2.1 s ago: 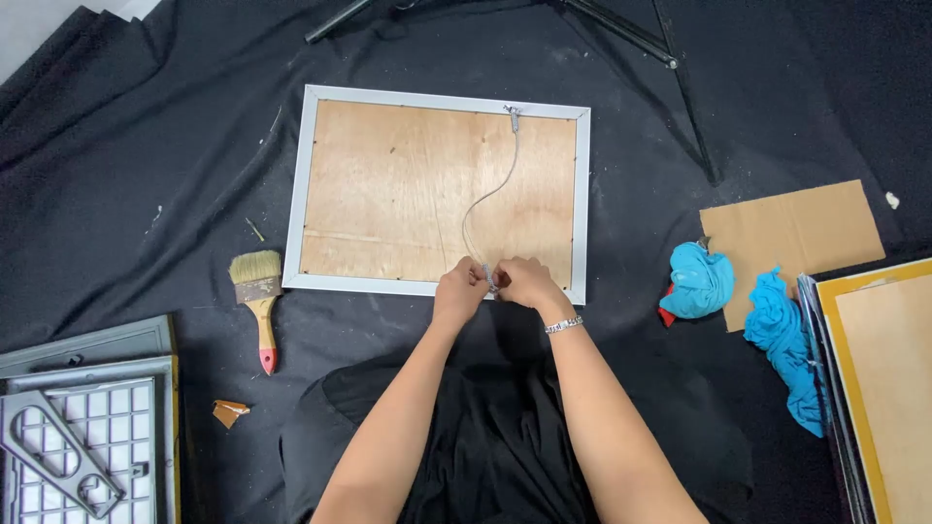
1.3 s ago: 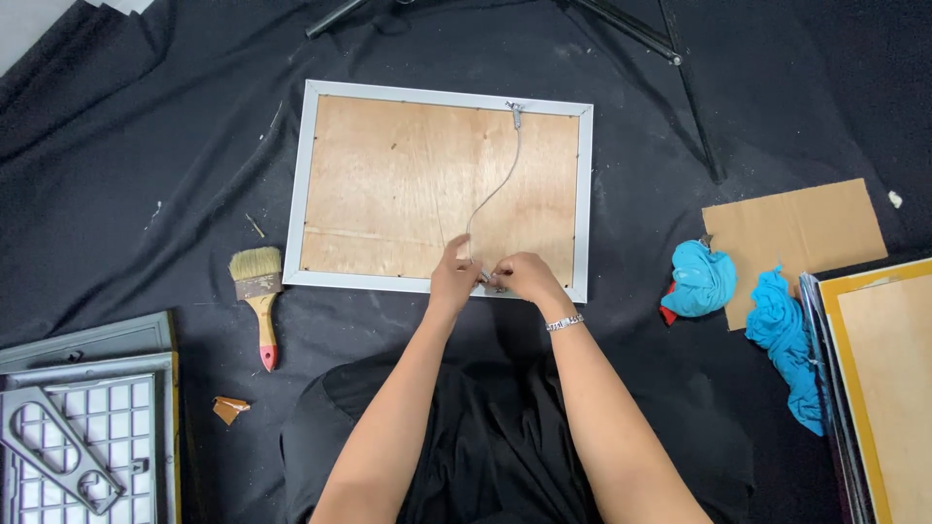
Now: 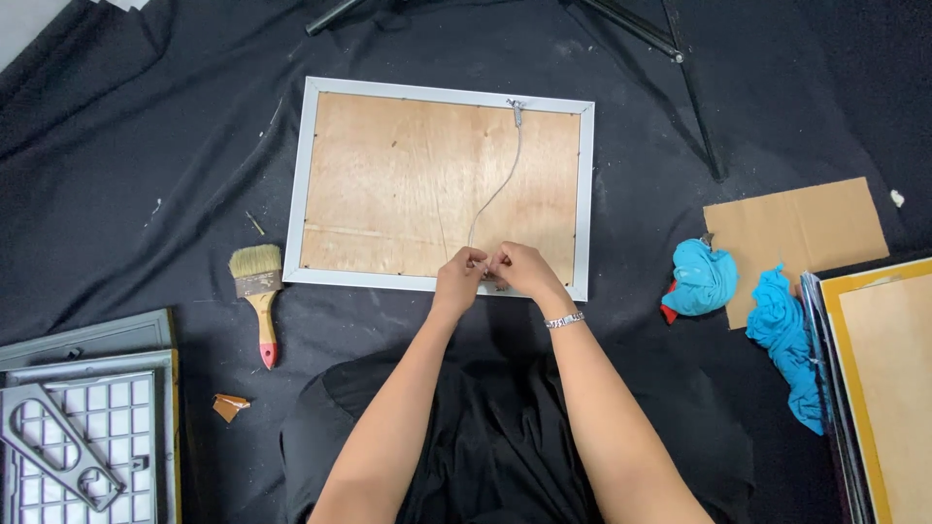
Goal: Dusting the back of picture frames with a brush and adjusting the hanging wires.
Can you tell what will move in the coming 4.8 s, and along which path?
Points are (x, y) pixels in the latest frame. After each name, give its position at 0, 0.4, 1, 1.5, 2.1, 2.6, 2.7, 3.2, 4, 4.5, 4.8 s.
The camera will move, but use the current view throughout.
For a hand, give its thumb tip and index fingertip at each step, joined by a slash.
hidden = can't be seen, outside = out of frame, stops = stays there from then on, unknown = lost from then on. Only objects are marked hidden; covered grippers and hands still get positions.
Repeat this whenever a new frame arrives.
gray hanging wire: (492, 196) (492, 196) (491, 193) (481, 196) (478, 198) (477, 197) (476, 197) (477, 197) (539, 213) (568, 206) (572, 198)
left hand: (484, 269)/(486, 260) (478, 263)/(483, 253) (474, 259)/(481, 252) (468, 252)/(472, 244) (450, 255)/(442, 227) (492, 286)/(500, 277) (493, 288)/(500, 276) (497, 282)/(496, 279) (477, 238)/(456, 220) (488, 294)/(469, 244) (488, 298)/(470, 244)
right hand: (492, 270)/(493, 271) (483, 269)/(481, 260) (487, 268)/(485, 260) (486, 274)/(487, 267) (505, 263)/(503, 257) (510, 282)/(510, 272) (509, 280)/(509, 272) (506, 278)/(505, 276) (548, 204)/(552, 202) (569, 208)/(576, 209) (575, 198)/(584, 198)

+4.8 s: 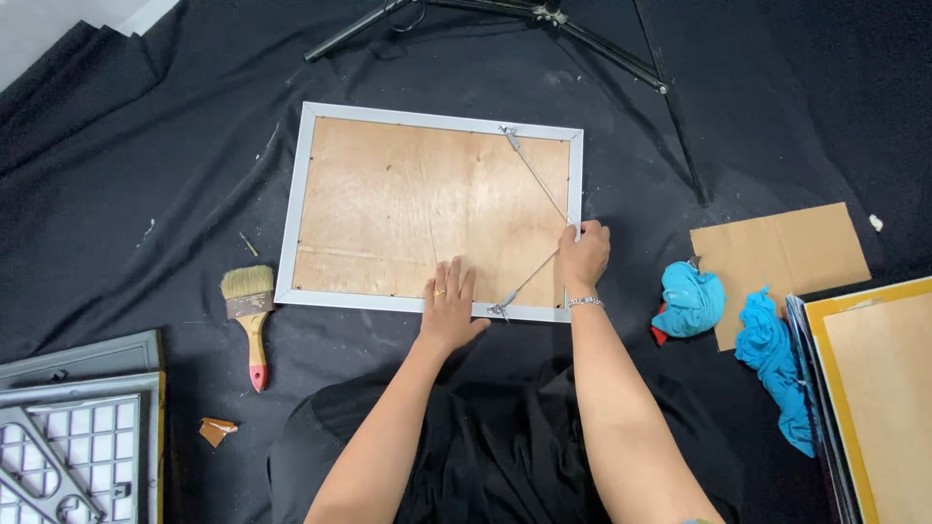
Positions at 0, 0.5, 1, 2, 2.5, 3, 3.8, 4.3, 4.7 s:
white picture frame with plywood back: (433, 210) (433, 210) (433, 210) (442, 230) (447, 230) (450, 225) (457, 201) (452, 203) (451, 207)
gray hanging wire: (569, 229) (568, 228) (574, 240) (580, 209) stops
left hand: (487, 325)/(470, 271) (488, 337)/(475, 271) (500, 335)/(480, 277) (313, 282)/(285, 287) (312, 282)/(292, 290) (321, 276)/(297, 284) (315, 276)/(300, 267) (317, 274)/(297, 269) (327, 279)/(312, 279)
right hand: (572, 229)/(580, 228) (597, 212)/(576, 222) (551, 220)/(553, 209) (562, 298)/(578, 296) (567, 290)/(577, 292) (602, 277)/(609, 288) (616, 259)/(611, 253) (604, 256)/(612, 255) (582, 269)/(605, 276)

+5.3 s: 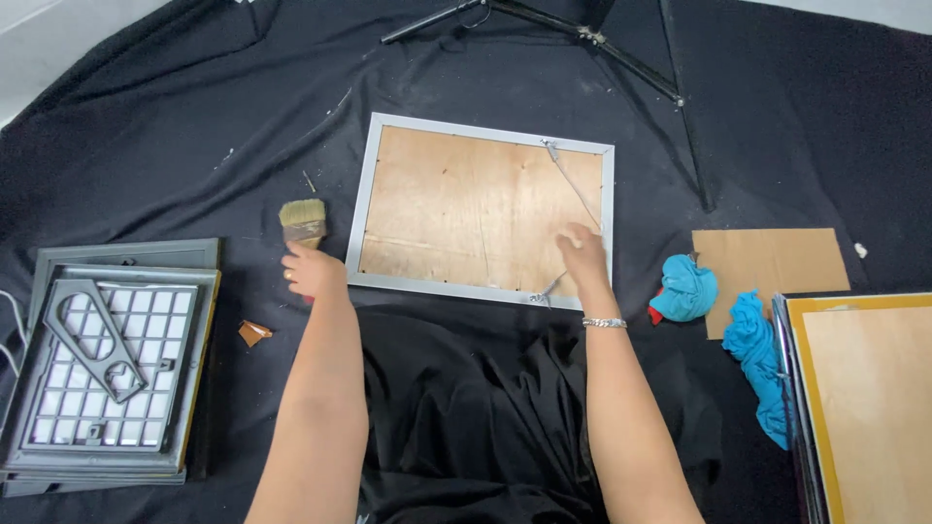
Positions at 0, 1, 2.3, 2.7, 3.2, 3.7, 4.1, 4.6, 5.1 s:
white picture frame with plywood back: (484, 210) (491, 206) (489, 213) (489, 220) (502, 219) (505, 223) (498, 227) (501, 226) (509, 229)
paintbrush with red-tipped wooden handle: (304, 240) (576, 250) (606, 242) (624, 237) (524, 217) (382, 191) (596, 201) (568, 179) (393, 137)
left hand: (308, 261)/(289, 241) (352, 220)/(358, 218) (365, 224)/(365, 220) (369, 227)/(370, 221) (377, 232)/(370, 229) (360, 233)/(351, 236) (375, 236)/(368, 234) (386, 231)/(379, 229) (392, 228)/(386, 218)
right hand: (558, 233)/(569, 222) (576, 228)/(585, 240) (614, 231)/(620, 227) (625, 227)/(632, 229) (519, 214)/(532, 219) (390, 193)/(392, 191) (609, 190)/(617, 190) (569, 179)/(577, 177) (393, 142)/(397, 136)

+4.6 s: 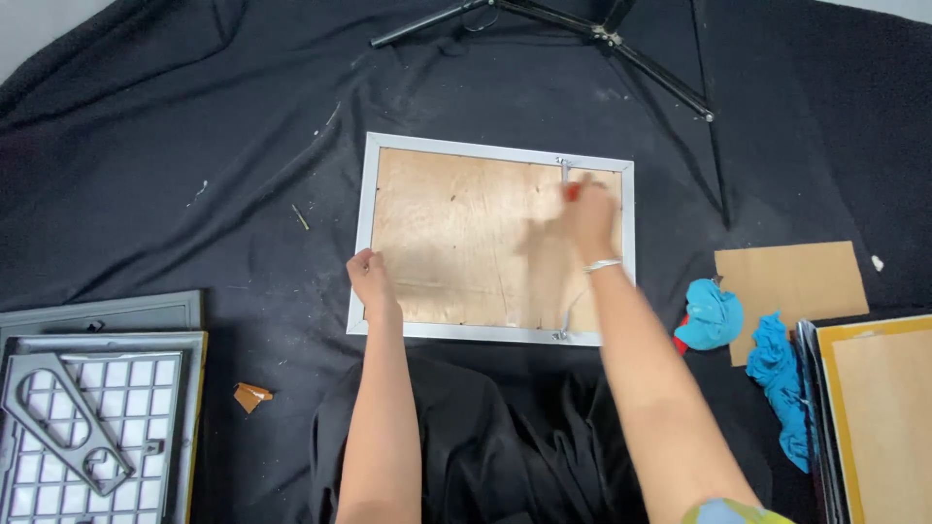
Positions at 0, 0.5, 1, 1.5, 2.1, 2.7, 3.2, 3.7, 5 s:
white picture frame with plywood back: (497, 240) (506, 245) (497, 244) (504, 246) (494, 248) (503, 242) (495, 241) (493, 230) (482, 222)
paintbrush with red-tipped wooden handle: (572, 198) (383, 164) (663, 177) (446, 143) (644, 189) (405, 230) (551, 249) (511, 270) (667, 276)
left hand: (375, 254)/(366, 251) (382, 254)/(375, 242) (384, 249)/(375, 243) (387, 248)/(379, 241) (382, 253)/(374, 245) (374, 253)/(363, 247) (380, 259)/(372, 250) (376, 261)/(371, 249) (351, 272)/(339, 271)
right hand: (570, 193)/(578, 190) (380, 159)/(384, 151) (664, 167)/(672, 166) (439, 152)/(439, 153) (643, 177)/(650, 178) (403, 222)/(413, 225) (558, 235)/(566, 236) (498, 263)/(501, 268) (625, 297)/(630, 288)

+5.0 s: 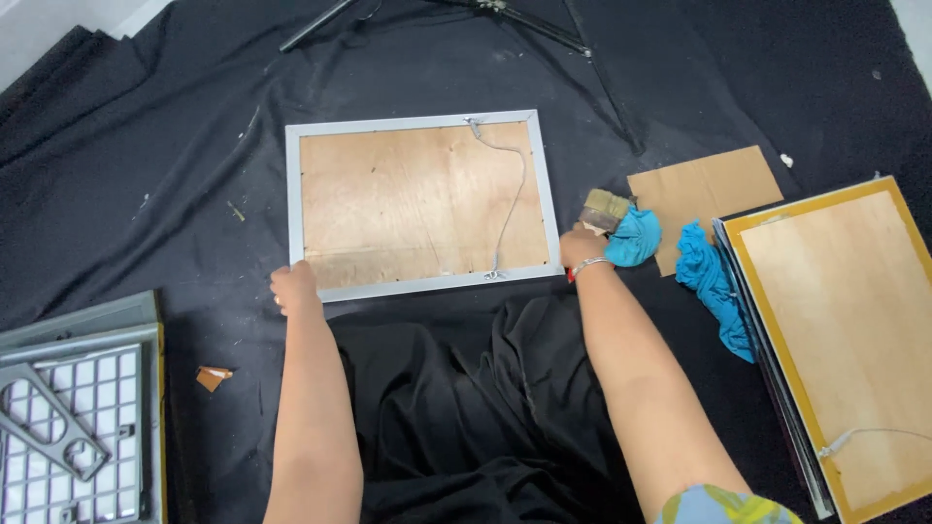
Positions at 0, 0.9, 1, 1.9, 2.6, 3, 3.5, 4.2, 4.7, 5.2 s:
white picture frame with plywood back: (421, 204) (429, 201) (434, 202) (438, 203) (436, 205) (435, 209) (432, 206) (415, 196) (239, 239) (118, 220)
left hand: (300, 268)/(290, 270) (304, 251)/(290, 266) (306, 250)/(298, 265) (318, 244)/(310, 251) (334, 237)/(309, 249) (333, 241)/(308, 252) (330, 240)/(308, 249) (324, 240)/(297, 247) (162, 356)/(159, 362) (90, 318)/(108, 336)
right hand: (568, 255)/(573, 246) (559, 227)/(572, 242) (564, 219)/(579, 238) (577, 209)/(584, 232) (570, 225)/(594, 229) (544, 202)/(542, 214) (491, 280)/(500, 288) (496, 239)/(510, 261) (357, 249)/(386, 239) (241, 181)/(266, 177)

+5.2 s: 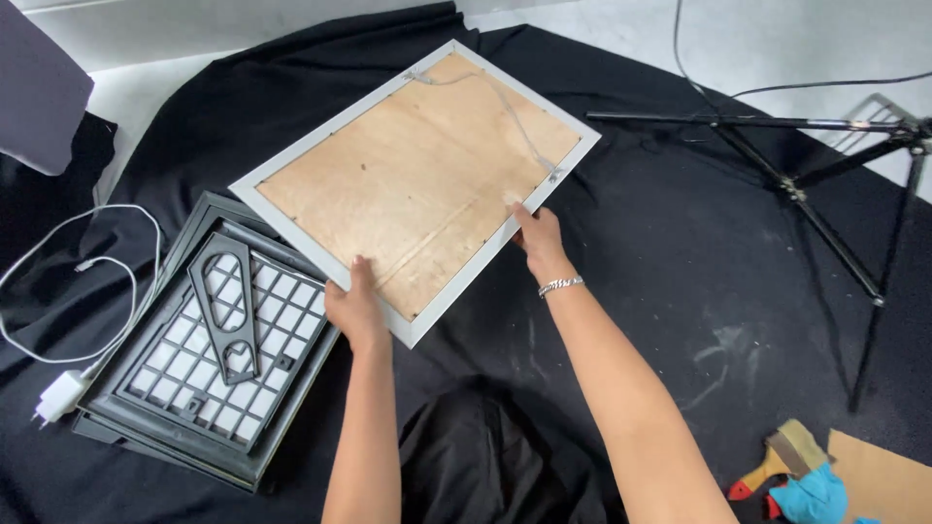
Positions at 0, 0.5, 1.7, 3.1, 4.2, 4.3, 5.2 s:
white picture frame with plywood back: (419, 185) (379, 139) (387, 168) (420, 151) (470, 147) (472, 150) (465, 179)
left hand: (366, 253)/(357, 271) (364, 216)/(356, 233) (364, 279)/(364, 267) (339, 254)/(335, 258) (467, 250)/(487, 223) (467, 254)/(489, 226) (630, 330)/(631, 299)
right hand: (514, 204)/(523, 209) (473, 200)/(483, 192) (443, 252)/(447, 246) (434, 269)/(440, 265) (504, 312)/(503, 317) (515, 320)/(515, 326) (709, 418)/(701, 411)

